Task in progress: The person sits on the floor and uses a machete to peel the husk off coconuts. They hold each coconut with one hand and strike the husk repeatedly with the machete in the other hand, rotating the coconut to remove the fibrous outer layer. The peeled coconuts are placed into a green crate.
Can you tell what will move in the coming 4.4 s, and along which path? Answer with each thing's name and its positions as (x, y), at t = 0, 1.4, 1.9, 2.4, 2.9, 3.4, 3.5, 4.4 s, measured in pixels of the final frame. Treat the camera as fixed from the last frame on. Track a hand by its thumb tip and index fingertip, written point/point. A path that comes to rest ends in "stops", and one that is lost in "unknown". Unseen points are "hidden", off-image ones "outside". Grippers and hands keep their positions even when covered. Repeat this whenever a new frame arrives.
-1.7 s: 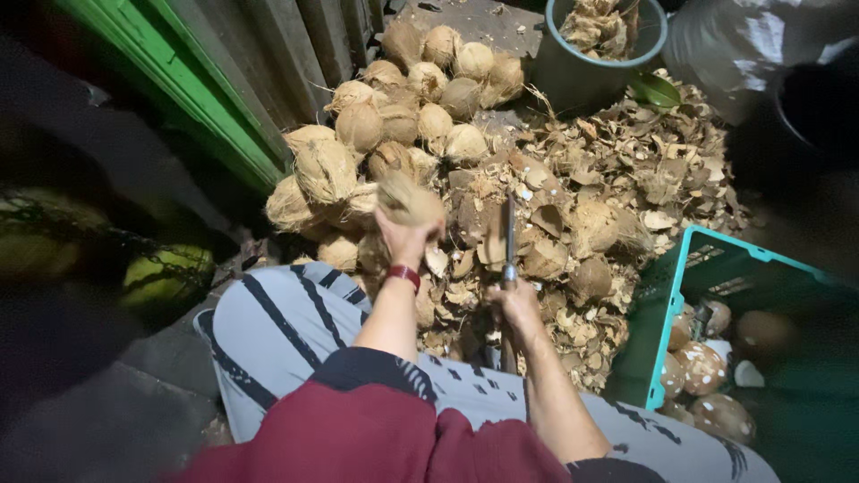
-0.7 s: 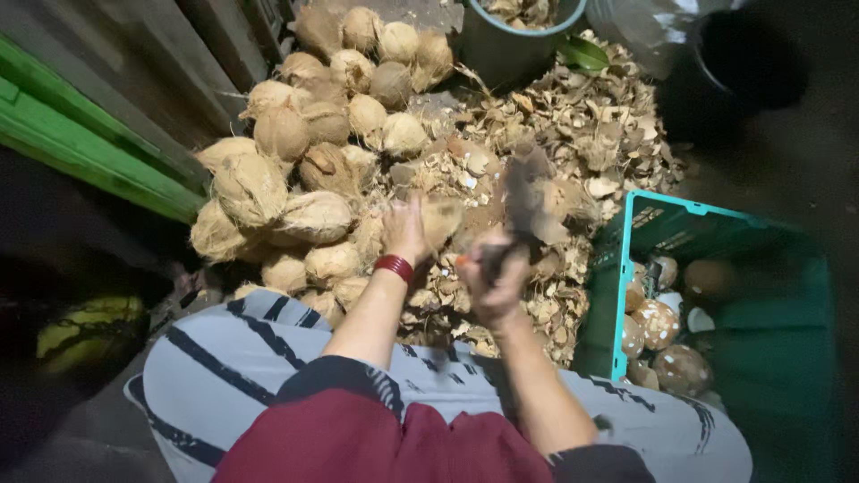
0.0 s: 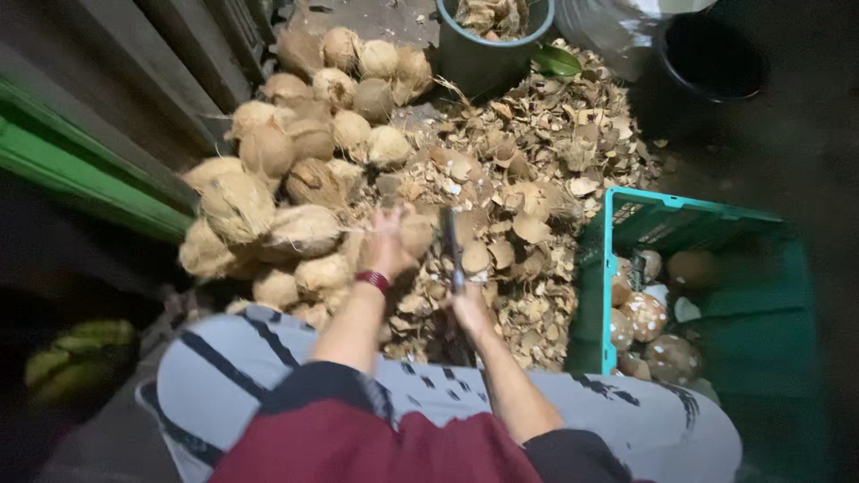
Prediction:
brown coconut: (404, 237) (405, 246) (416, 234) (403, 230) (408, 229) (419, 228) (420, 227) (404, 229)
machete with wooden handle: (454, 262) (428, 244) (508, 234) (452, 242) (451, 268) (495, 230) (459, 253) (437, 249)
left hand: (407, 263)/(399, 204) (424, 258)/(396, 204) (437, 256)/(401, 207) (426, 244)/(388, 199) (420, 247)/(385, 211) (431, 259)/(407, 194) (423, 253)/(415, 193) (429, 253)/(406, 205)
right hand: (440, 300)/(443, 290) (446, 298)/(444, 287) (484, 274)/(491, 269) (444, 290)/(442, 276) (451, 313)/(453, 308) (471, 271)/(478, 261) (447, 295)/(455, 284) (427, 299)/(433, 285)

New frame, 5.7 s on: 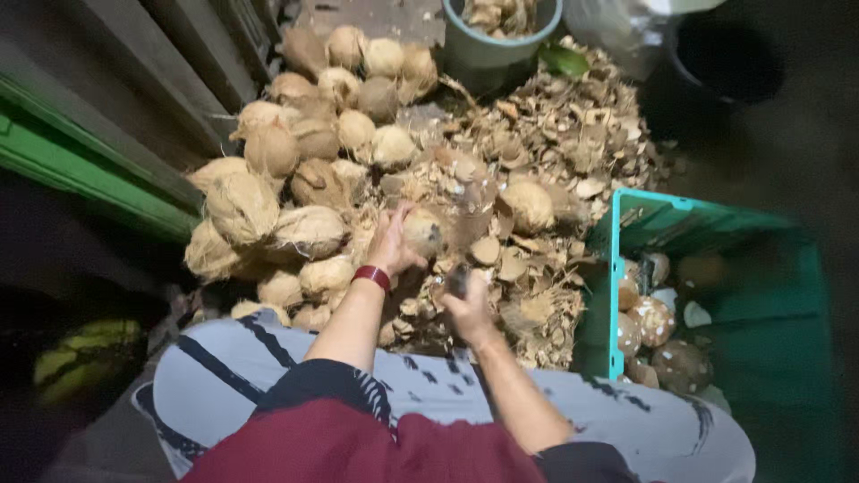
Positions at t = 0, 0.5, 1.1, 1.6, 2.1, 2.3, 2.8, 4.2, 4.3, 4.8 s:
brown coconut: (419, 233) (415, 233) (415, 228) (415, 203) (418, 207) (417, 214) (407, 226) (415, 230) (416, 229) (409, 229)
machete with wooden handle: (463, 255) (465, 232) (477, 248) (468, 232) (475, 216) (471, 218) (480, 240) (491, 217) (450, 245) (458, 227)
left hand: (434, 265)/(420, 201) (446, 259)/(416, 195) (433, 265)/(410, 196) (432, 221)/(397, 171) (441, 217)/(410, 172) (440, 222)/(408, 185) (435, 251)/(401, 199) (451, 234)/(423, 191) (438, 240)/(423, 189) (436, 261)/(415, 199)
right hand: (439, 291)/(447, 291) (451, 284)/(458, 272) (457, 278)/(464, 282) (407, 272)/(376, 273) (446, 251)/(449, 241) (467, 275)/(460, 238) (462, 276)/(469, 272) (458, 277)/(468, 280) (442, 278)/(445, 280) (445, 287)/(454, 281)

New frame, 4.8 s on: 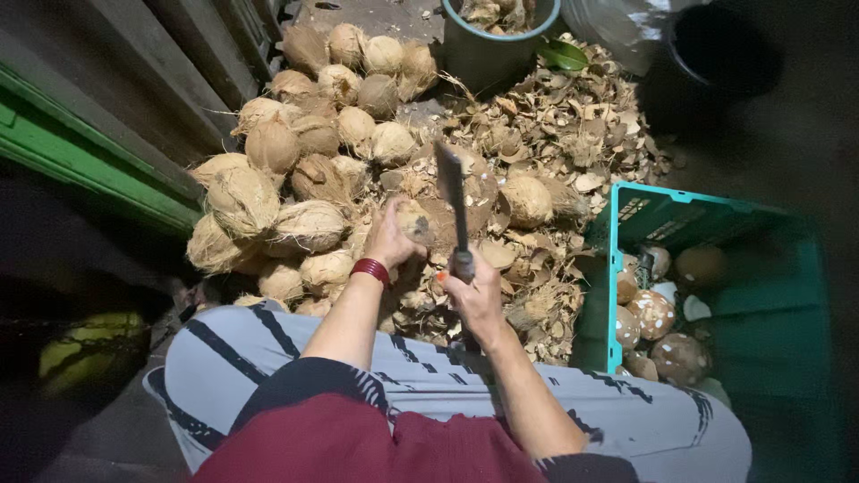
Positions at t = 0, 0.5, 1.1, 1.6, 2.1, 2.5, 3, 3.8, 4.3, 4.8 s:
machete with wooden handle: (458, 221) (458, 216) (469, 215) (479, 217) (464, 236) (461, 249) (436, 241) (456, 227) (455, 251) (436, 233)
left hand: (436, 255)/(415, 194) (439, 254)/(413, 190) (437, 259)/(417, 200) (433, 258)/(414, 197) (432, 260)/(410, 198) (430, 252)/(412, 194) (423, 237)/(419, 194) (420, 260)/(414, 200) (429, 250)/(417, 189) (428, 248)/(410, 193)
right hand: (445, 281)/(453, 275) (443, 281)/(450, 278) (456, 277)/(462, 277) (452, 281)/(456, 273) (448, 286)/(452, 281) (447, 297)/(454, 290) (441, 278)/(443, 275) (444, 282)/(453, 278) (447, 299)/(452, 297) (442, 277)/(440, 273)

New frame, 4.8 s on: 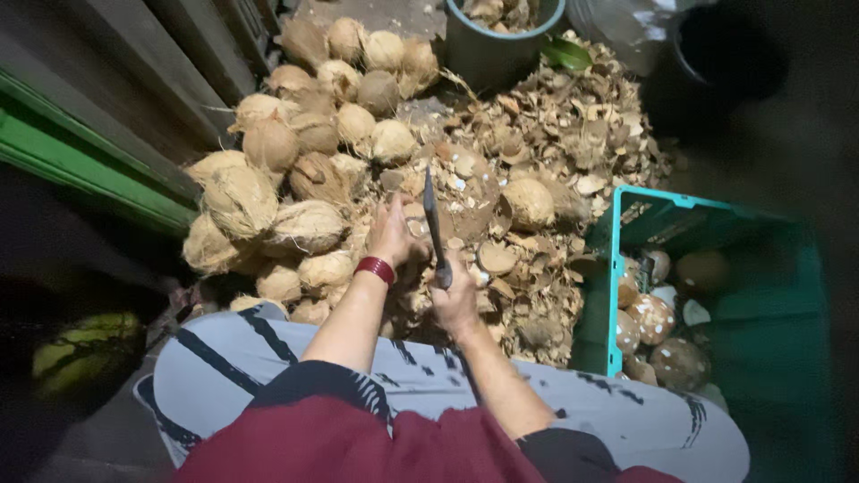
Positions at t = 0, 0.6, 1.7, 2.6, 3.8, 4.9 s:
machete with wooden handle: (436, 235) (454, 254) (454, 236) (456, 250) (446, 251) (438, 258)

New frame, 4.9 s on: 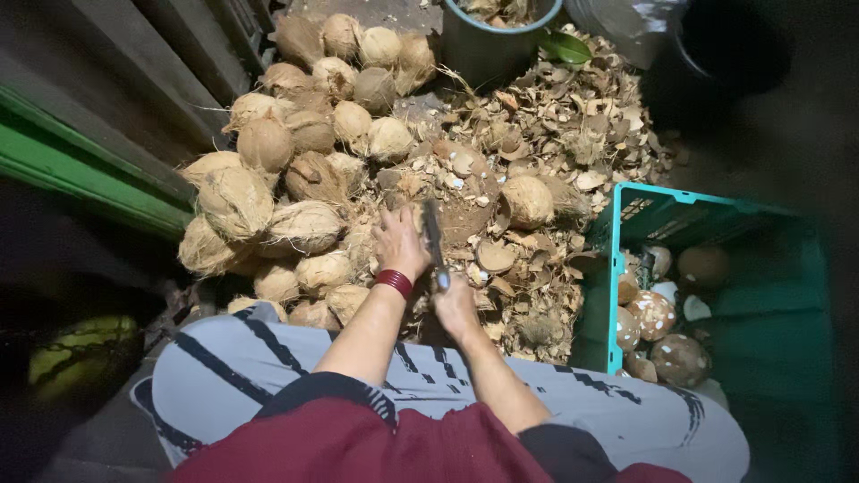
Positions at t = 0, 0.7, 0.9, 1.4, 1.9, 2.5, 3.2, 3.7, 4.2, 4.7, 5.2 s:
machete with wooden handle: (436, 255) (452, 232) (439, 242) (437, 245) (443, 229) (447, 254) (457, 263) (450, 263) (436, 254) (463, 225) (458, 246)
left hand: (422, 252)/(405, 206) (428, 263)/(399, 203) (411, 226)/(404, 187) (423, 258)/(409, 210) (421, 255)/(409, 212) (429, 274)/(413, 221) (435, 256)/(403, 214) (427, 270)/(419, 214) (434, 265)/(418, 206) (441, 238)/(423, 205) (434, 265)/(423, 208)
right hand: (442, 284)/(442, 286) (443, 286)/(446, 282) (441, 283)/(439, 284) (437, 295)/(438, 285) (442, 289)/(447, 282) (433, 299)/(442, 291) (455, 298)/(451, 301) (443, 297)/(447, 286) (444, 287)/(444, 276) (449, 283)/(455, 278) (445, 294)/(450, 288)

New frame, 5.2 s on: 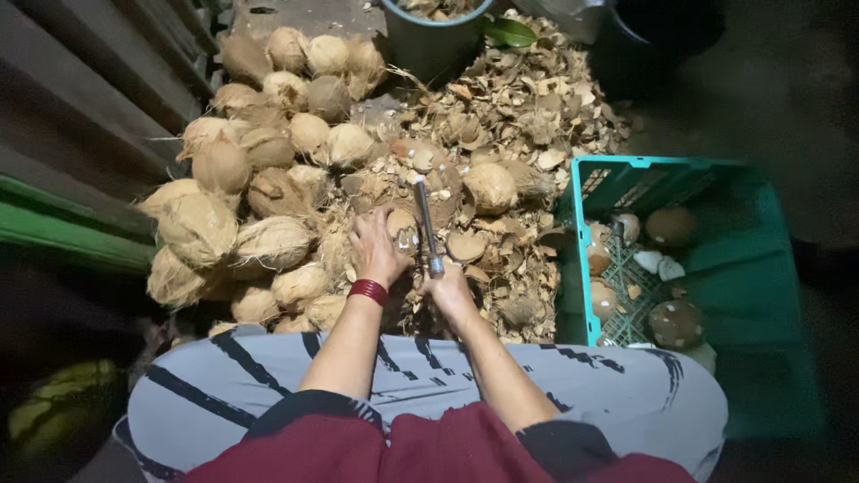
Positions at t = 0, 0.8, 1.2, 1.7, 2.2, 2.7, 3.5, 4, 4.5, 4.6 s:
brown coconut: (393, 232) (385, 229) (373, 231) (374, 231) (368, 233) (378, 235) (383, 239) (381, 233) stops
machete with wooden handle: (429, 239) (417, 243) (403, 222) (470, 214) (446, 239) (414, 240) (426, 252) (416, 238) (409, 224) (411, 239)
left hand: (409, 261)/(389, 206) (394, 250)/(382, 205) (392, 253)/(367, 203) (399, 254)/(334, 196) (395, 253)/(332, 217) (407, 249)/(375, 199) (407, 258)/(377, 204) (383, 243)/(371, 201) (411, 259)/(380, 193) (410, 249)/(384, 190)
right hand: (423, 288)/(427, 282) (417, 284)/(418, 278) (414, 282)/(412, 268) (449, 263)/(453, 246) (448, 273)/(443, 266) (423, 281)/(425, 276) (444, 289)/(442, 275) (418, 283)/(421, 276) (430, 277)/(431, 270) (428, 282)/(428, 276)

